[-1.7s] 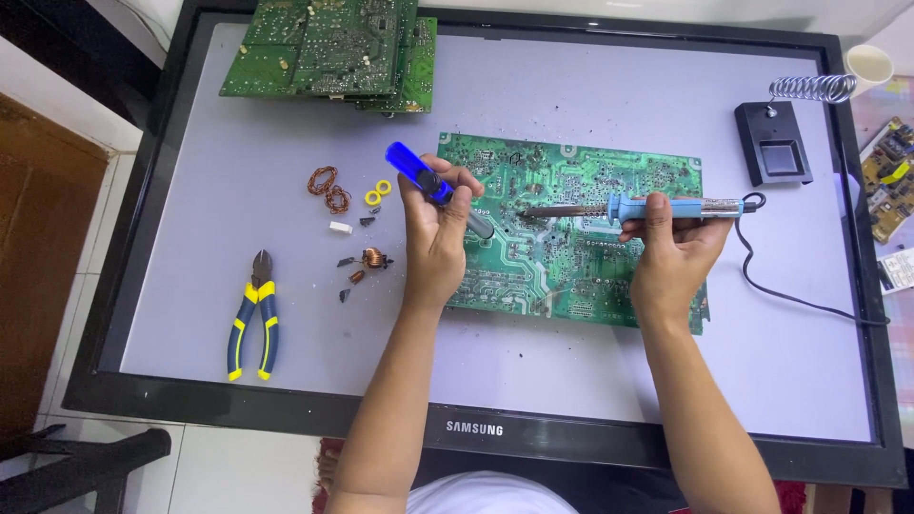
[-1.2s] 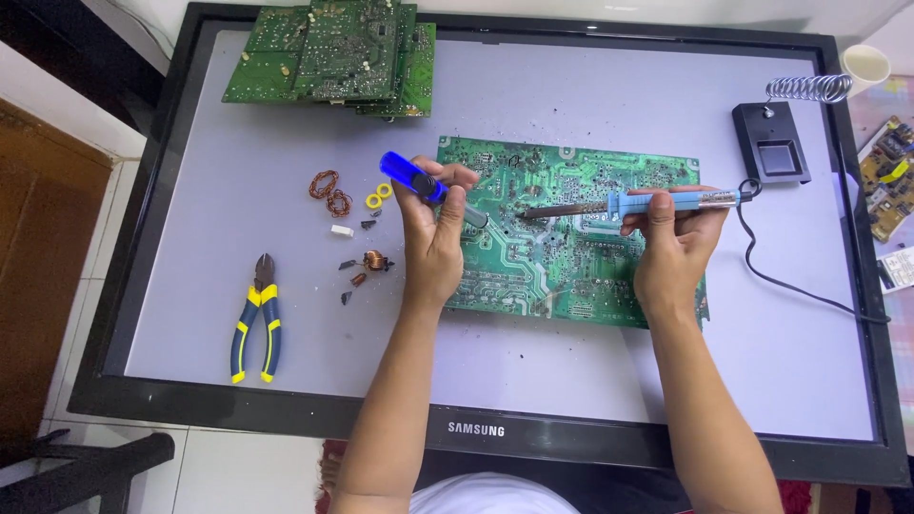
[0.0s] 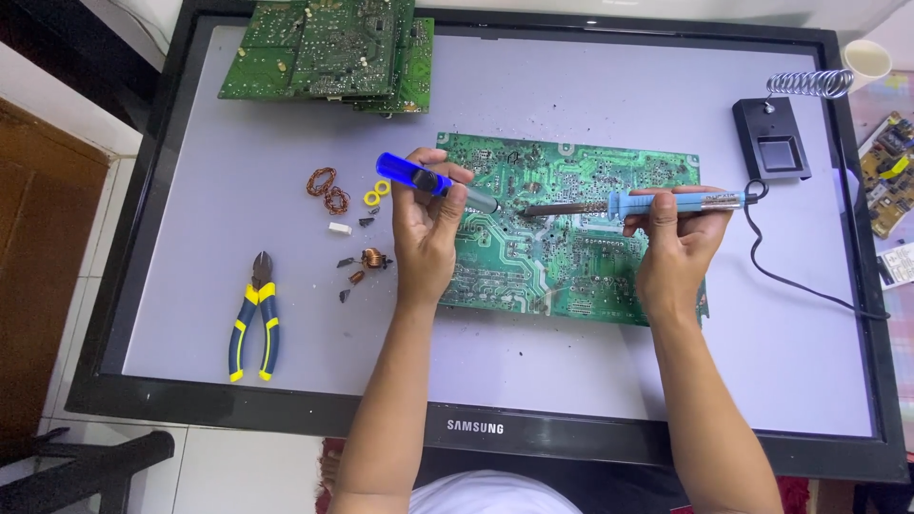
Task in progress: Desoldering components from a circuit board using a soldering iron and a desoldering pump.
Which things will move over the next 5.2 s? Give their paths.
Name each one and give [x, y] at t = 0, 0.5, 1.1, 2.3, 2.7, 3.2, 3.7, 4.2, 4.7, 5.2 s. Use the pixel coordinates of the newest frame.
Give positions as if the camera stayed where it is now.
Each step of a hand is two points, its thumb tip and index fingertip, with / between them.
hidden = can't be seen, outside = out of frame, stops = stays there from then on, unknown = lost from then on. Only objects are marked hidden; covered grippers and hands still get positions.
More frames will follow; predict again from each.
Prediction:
blue and silver desoldering pump: [441, 184] [443, 186] [456, 195] [449, 175] [468, 156] [460, 164] stops
left hand: [461, 187]/[443, 159] [463, 188]/[443, 160] [479, 196]/[463, 169] [465, 175]/[442, 140] [492, 159]/[468, 119] [482, 168]/[462, 126] stops
right hand: [665, 191]/[679, 189] [654, 190]/[678, 188] [634, 201]/[674, 202] [637, 199]/[671, 197] [639, 199]/[668, 199] [657, 196]/[677, 199] [651, 190]/[672, 189] [652, 194]/[676, 192] [648, 189]/[673, 185] [623, 191]/[654, 179]

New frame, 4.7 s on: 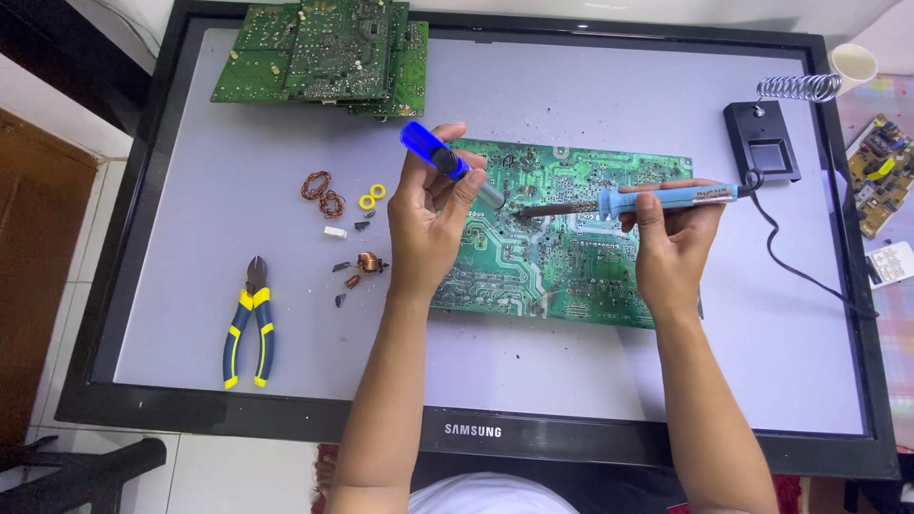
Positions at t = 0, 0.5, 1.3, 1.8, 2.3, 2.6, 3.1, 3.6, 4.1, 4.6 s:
light blue soldering iron: [630, 201] [625, 198] [624, 197] [625, 194] [631, 200] [638, 204] [654, 193] [639, 201] [627, 199] [615, 190]
blue and silver desoldering pump: [457, 167] [457, 168] [464, 170] [465, 171] [480, 172] [489, 177] [445, 163] [460, 199] [470, 207] [470, 194]
left hand: [479, 173]/[459, 130] [479, 173]/[459, 132] [485, 175]/[466, 133] [487, 175]/[468, 134] [504, 179]/[486, 138] [514, 183]/[498, 142] [466, 162]/[458, 149] [437, 185]/[473, 195] [450, 186]/[492, 213] [465, 182]/[491, 174]
right hand: [644, 191]/[668, 187] [619, 193]/[650, 181] [618, 191]/[653, 180] [620, 188]/[652, 179] [646, 186]/[667, 192] [655, 185]/[676, 188] [673, 180]/[692, 185] [661, 185]/[675, 184] [646, 187]/[663, 187] [600, 187]/[631, 174]

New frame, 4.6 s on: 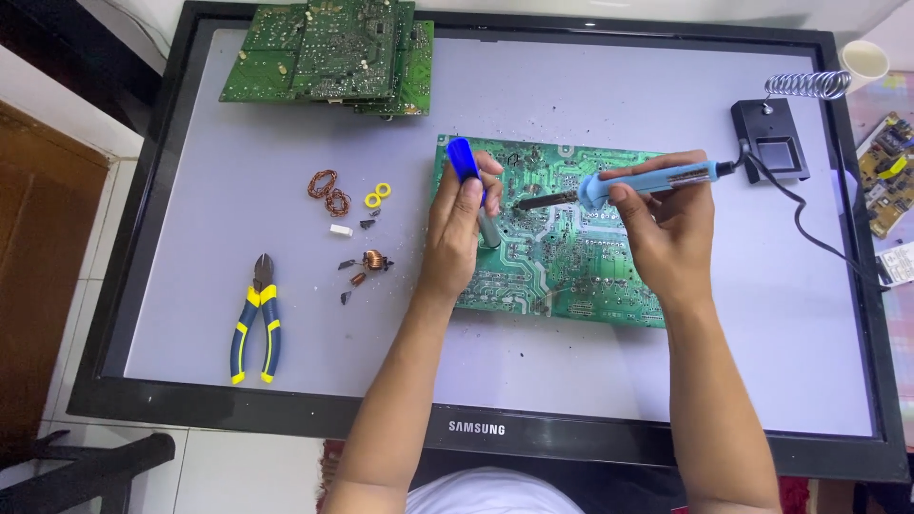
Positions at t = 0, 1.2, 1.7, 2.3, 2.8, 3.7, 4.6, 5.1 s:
light blue soldering iron: [620, 187] [620, 177] [623, 212] [614, 223] [627, 206] [628, 203] [638, 212] [646, 208]
blue and silver desoldering pump: [474, 191] [437, 183] [438, 185] [441, 183] [450, 185] [449, 186] [475, 152] [463, 159]
left hand: [469, 180]/[495, 171] [461, 177]/[444, 152] [463, 176]/[449, 155] [464, 175]/[452, 156] [474, 177]/[462, 159] [473, 179]/[460, 160] [495, 145]/[489, 129] [482, 151]/[484, 137]
right hand: [605, 184]/[636, 171] [620, 165]/[649, 167] [620, 199]/[650, 201] [595, 203]/[631, 211] [637, 189]/[662, 203] [624, 191]/[650, 189] [637, 197]/[660, 196] [652, 193]/[673, 194]

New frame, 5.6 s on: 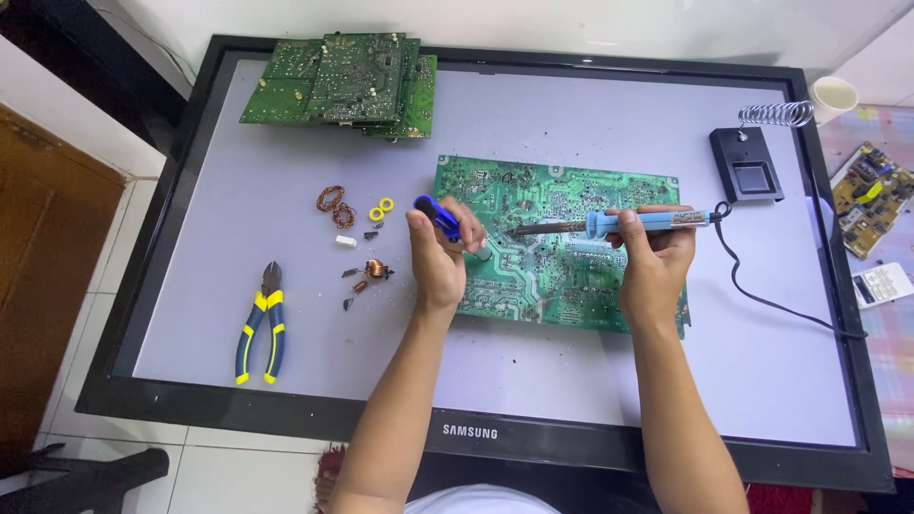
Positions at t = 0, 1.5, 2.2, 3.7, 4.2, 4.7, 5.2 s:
light blue soldering iron: [617, 224] [597, 234] [600, 225] stops
blue and silver desoldering pump: [451, 230] [446, 202] [423, 207] stops
left hand: [400, 214]/[465, 239] [458, 195]/[463, 180] [437, 201]/[437, 186] stops
right hand: [625, 208]/[643, 210] [582, 236]/[603, 227] [598, 217]/[615, 215] [611, 208]/[622, 207] [617, 207]/[628, 206] [614, 209]/[625, 208] [609, 212]/[623, 213]

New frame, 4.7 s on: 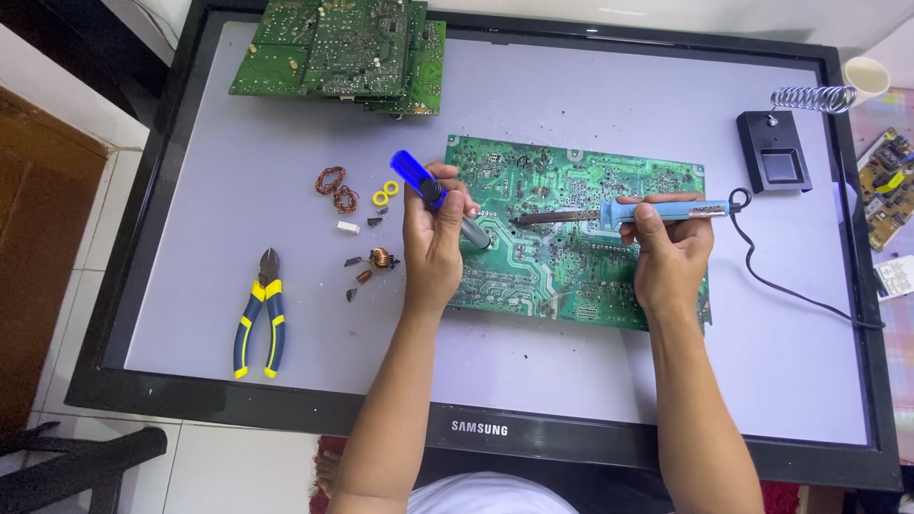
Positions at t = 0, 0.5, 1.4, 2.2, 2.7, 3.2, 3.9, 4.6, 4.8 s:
light blue soldering iron: [630, 213] [630, 217] [627, 221] [617, 206] [630, 190] [626, 198] [623, 192] [609, 153] [607, 150]
right hand: [642, 201]/[653, 199] [638, 204]/[653, 205] [626, 204]/[652, 210] [613, 194]/[641, 194] [639, 170]/[656, 177] [633, 185]/[647, 185] [638, 178]/[649, 181] [617, 145]/[623, 144] [617, 145]/[621, 167]

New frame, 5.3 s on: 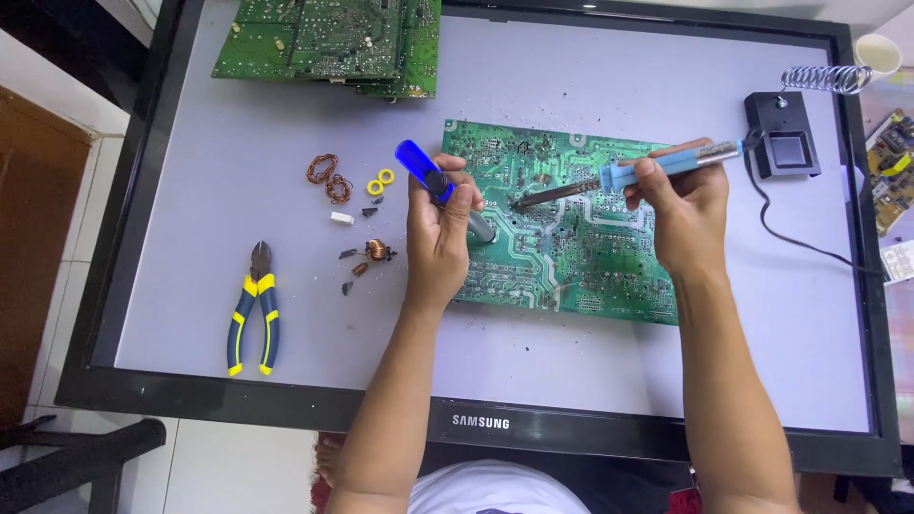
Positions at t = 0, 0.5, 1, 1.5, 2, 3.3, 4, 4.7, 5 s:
light blue soldering iron: [631, 173] [608, 245] [623, 211] [657, 210] [682, 215] [661, 213] [646, 213] [652, 215] [655, 213]
blue and silver desoldering pump: [444, 191] [445, 193] [448, 191] [444, 160] [471, 156] [473, 229] [499, 202] [480, 200] [480, 202]
left hand: [463, 186]/[462, 169] [463, 186]/[464, 170] [467, 183]/[465, 167] [462, 151]/[461, 129] [488, 150]/[484, 129] [426, 220]/[490, 248] [499, 199]/[527, 195] [505, 202]/[490, 171] [504, 202]/[495, 175]
right hand: [641, 161]/[653, 158] [594, 241]/[636, 242] [613, 200]/[642, 201] [662, 198]/[686, 200] [694, 204]/[709, 209] [679, 203]/[695, 199] [661, 204]/[680, 203] [667, 202]/[686, 202] [674, 200]/[692, 201]

